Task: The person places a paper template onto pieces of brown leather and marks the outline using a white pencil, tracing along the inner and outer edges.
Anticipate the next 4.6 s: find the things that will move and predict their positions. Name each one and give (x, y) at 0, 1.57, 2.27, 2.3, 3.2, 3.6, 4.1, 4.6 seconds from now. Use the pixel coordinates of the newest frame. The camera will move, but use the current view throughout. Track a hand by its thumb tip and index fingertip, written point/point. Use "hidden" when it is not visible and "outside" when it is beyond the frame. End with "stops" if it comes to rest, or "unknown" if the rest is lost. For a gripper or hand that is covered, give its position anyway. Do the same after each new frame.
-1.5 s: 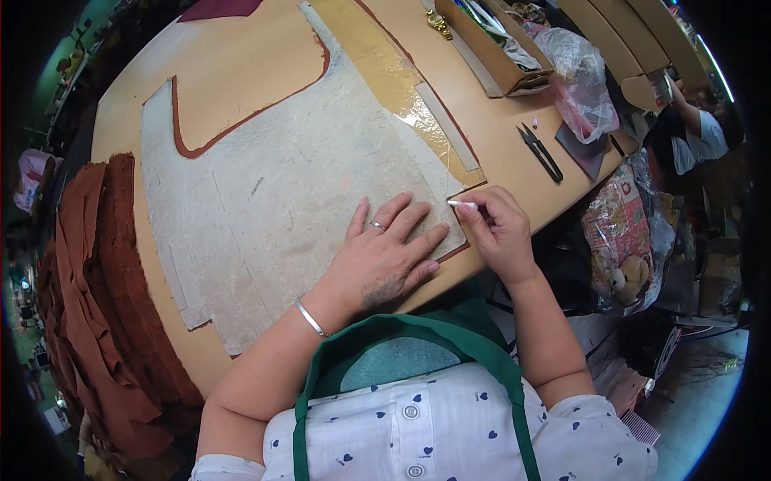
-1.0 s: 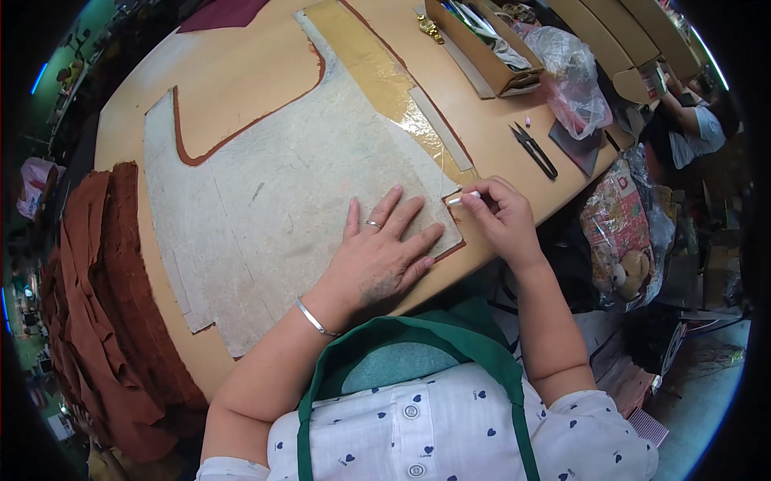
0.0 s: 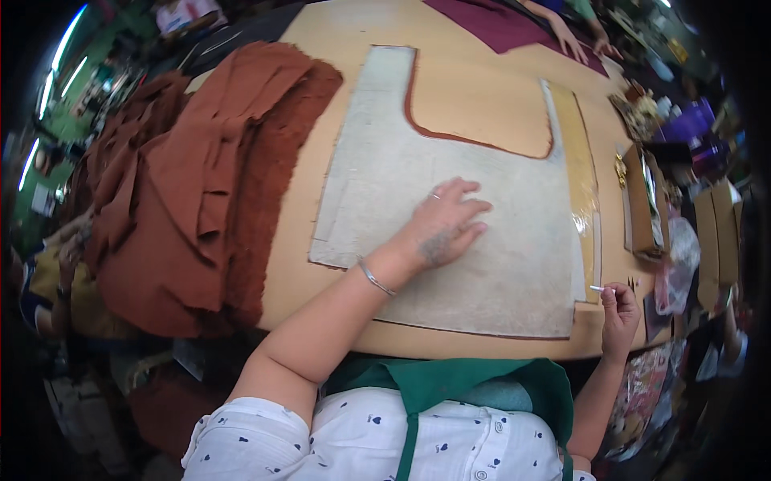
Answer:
grey paper template with yellow tape: (488, 234) (448, 192) (444, 192) (444, 193) (445, 204) (462, 196) (452, 194) (455, 197)
white marking pencil: (601, 289) (464, 161) (460, 163) (460, 163) (463, 162) (407, 31) (382, 47) (394, 45)
brown U-shaped leather piece: (470, 142) (439, 165) (438, 159) (439, 158) (431, 122) stops
left hand: (480, 226)/(484, 204) (369, 49)/(366, 49) (368, 48)/(363, 49) (368, 48)/(363, 48) (401, 70)/(395, 60) (406, 73)/(403, 60) stops
right hand: (607, 285)/(606, 286) (459, 152)/(469, 158) (456, 153)/(466, 160) (456, 153)/(466, 159) (467, 149)/(473, 156) (407, 25)/(410, 28) (383, 43)/(385, 40) (394, 41)/(395, 39)

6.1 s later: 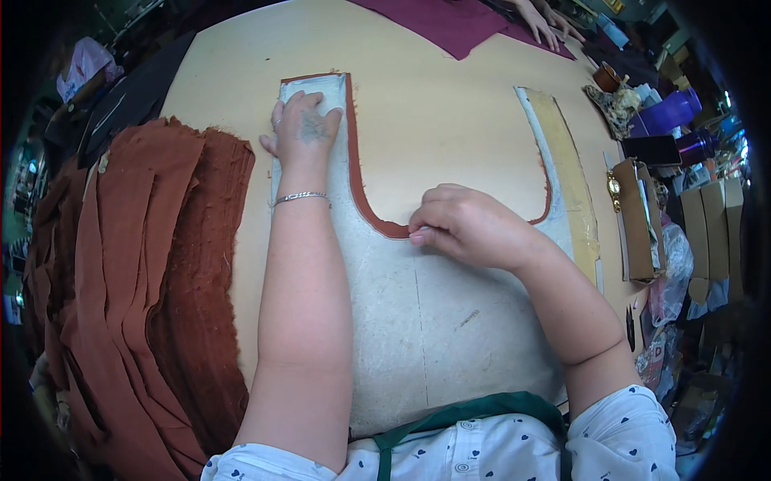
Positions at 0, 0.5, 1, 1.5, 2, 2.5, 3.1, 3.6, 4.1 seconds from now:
grey paper template with yellow tape: (440, 301) (422, 303) (460, 307) (449, 310) (460, 306) (476, 291) stops
white marking pencil: (420, 231) (431, 204) (417, 208) (400, 223) (535, 195) (588, 177) (576, 182) (570, 182) (567, 180)
brown U-shaped leather piece: (392, 230) (392, 230) (392, 230) (392, 230) (392, 230) (392, 230) (392, 230) (463, 226) (511, 225)
left hand: (336, 112)/(320, 96) (294, 103)/(293, 102) (464, 317)/(452, 268) (460, 315)/(449, 265) (452, 315)/(443, 266) (507, 168)/(501, 156) (521, 130)/(511, 107) unknown
right hand: (419, 233)/(422, 226) (434, 206)/(433, 198) (415, 197)/(412, 198) (406, 216)/(406, 211) (548, 196)/(546, 197) (596, 178)/(586, 182) (586, 184)/(579, 188) (579, 184)/(576, 187) (577, 181)/(571, 185)

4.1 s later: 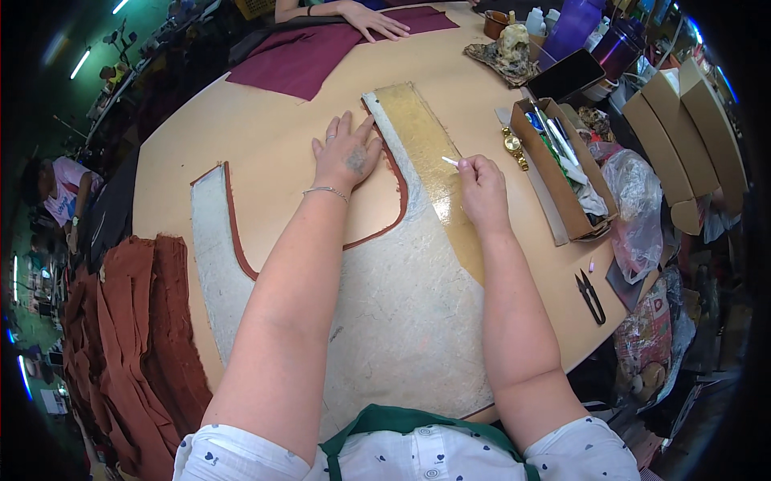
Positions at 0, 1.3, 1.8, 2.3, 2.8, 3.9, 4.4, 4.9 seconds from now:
grey paper template with yellow tape: (373, 301) (346, 308) (342, 309) (342, 311) (346, 308) (382, 301) stops
white marking pencil: (452, 161) (441, 165) (385, 229) (385, 233) (410, 161) (384, 82) (372, 93) (377, 92)
brown U-shaped leather piece: (364, 240) (287, 261) stops
left hand: (377, 138)/(369, 114) (483, 229)/(463, 190) (484, 224)/(481, 202) (488, 229)/(476, 189) (487, 234)/(464, 189) (406, 151)/(396, 136) (416, 133)/(396, 100) (421, 137)/(399, 103)
right hand: (461, 158)/(462, 164) (452, 155)/(450, 158) (386, 217)/(390, 217) (388, 223)/(392, 218) (411, 165)/(412, 161) (379, 73)/(386, 74) (368, 83)/(375, 84) (374, 82)/(380, 82)

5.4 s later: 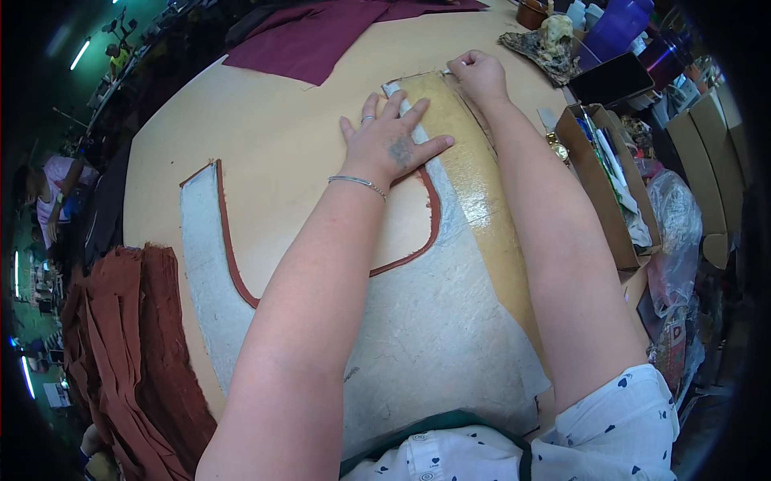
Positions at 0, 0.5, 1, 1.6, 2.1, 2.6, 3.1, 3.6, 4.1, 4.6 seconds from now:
grey paper template with yellow tape: (397, 326) (389, 319) (402, 328) (396, 317) (370, 323) (378, 326) (395, 321) (440, 236) (445, 195) (440, 175)
white marking pencil: (449, 71) (486, 139) (496, 138) (588, 389) (601, 324) (595, 290) (593, 272) (612, 245) hidden hidden
brown U-shaped leather piece: (392, 266) (392, 266) (392, 266) (392, 266) (392, 266) (392, 266) (214, 356) (163, 480) outside outside
right hand: (450, 60)/(455, 62) (494, 136)/(495, 136) (487, 140)/(488, 138) (584, 391)/(584, 387) (595, 322)/(584, 339) (566, 294)/(584, 297) (573, 283)/(582, 284) (604, 245)/(607, 245) (606, 217)/(609, 216) (592, 203)/(595, 202)

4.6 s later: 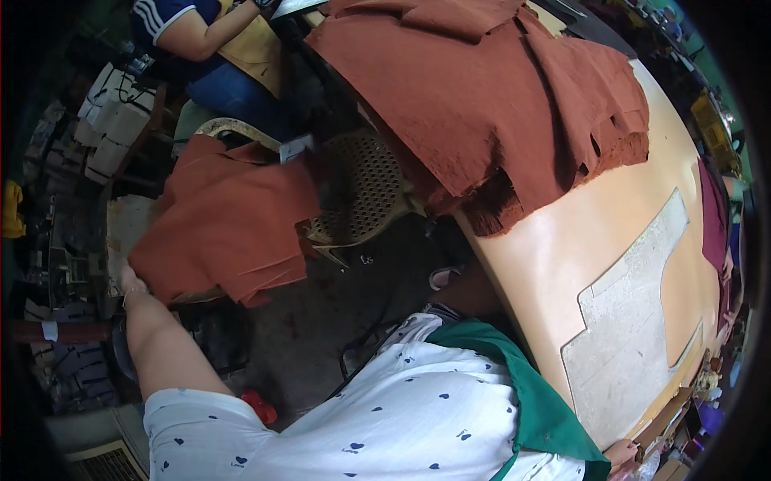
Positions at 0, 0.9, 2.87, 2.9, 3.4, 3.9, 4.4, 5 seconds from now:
grey paper template with yellow tape: (632, 331) (612, 349) (695, 266) stops
white marking pencil: hidden hidden (610, 476) outside outside hidden hidden hidden
brown U-shaped leather piece: (229, 228) (284, 224) hidden hidden hidden hidden hidden hidden
brown U-shaped leather piece: hidden (582, 102) (602, 369) (602, 377) (615, 393) (625, 407) hidden (664, 334)
left hand: (116, 253)/(128, 250) (570, 118)/(555, 113) (587, 102)/(575, 69) (621, 157)/(617, 124) (601, 307)/(600, 303) (595, 306)/(605, 264) unknown
right hand: (632, 439)/(629, 442) (628, 445)/(619, 453) (613, 465)/(619, 461) (608, 468)/(615, 464) (594, 468)/outside outside unknown

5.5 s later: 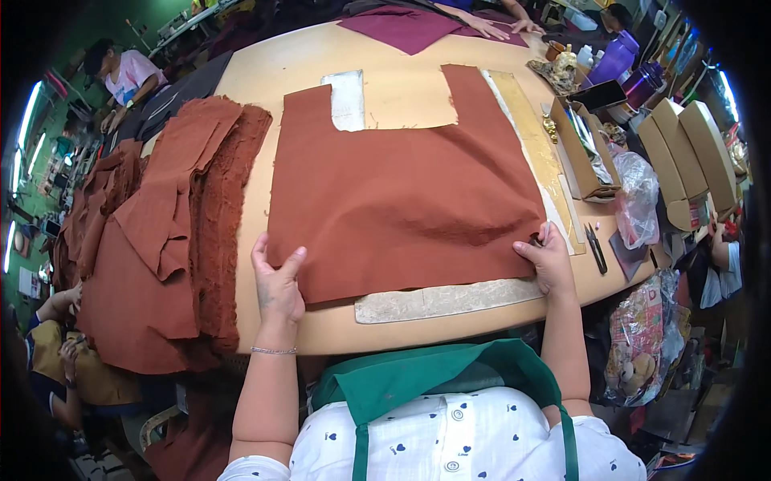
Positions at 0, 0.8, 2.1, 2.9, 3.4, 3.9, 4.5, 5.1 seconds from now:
grey paper template with yellow tape: (446, 301) (446, 301) (446, 301) (543, 161) (596, 167) (631, 131) (643, 152) (636, 152)
white marking pencil: hidden (427, 243) (475, 193) hidden hidden (705, 213) (673, 271) (673, 277)
brown U-shaped leather piece: (404, 204) (404, 227) (407, 227) (422, 224) (431, 222) (424, 232) (464, 235) (463, 228)
left hand: (302, 245)/(269, 225) (290, 129)/(277, 136) (363, 242)/(339, 206) unknown
right hand: (516, 240)/(541, 231) (421, 242)/(436, 231) (454, 192)/(462, 187) (560, 156)/(561, 161) (627, 143)/(645, 151) (692, 174)/(695, 204) (669, 232)/(663, 264) (668, 239)/(662, 268)

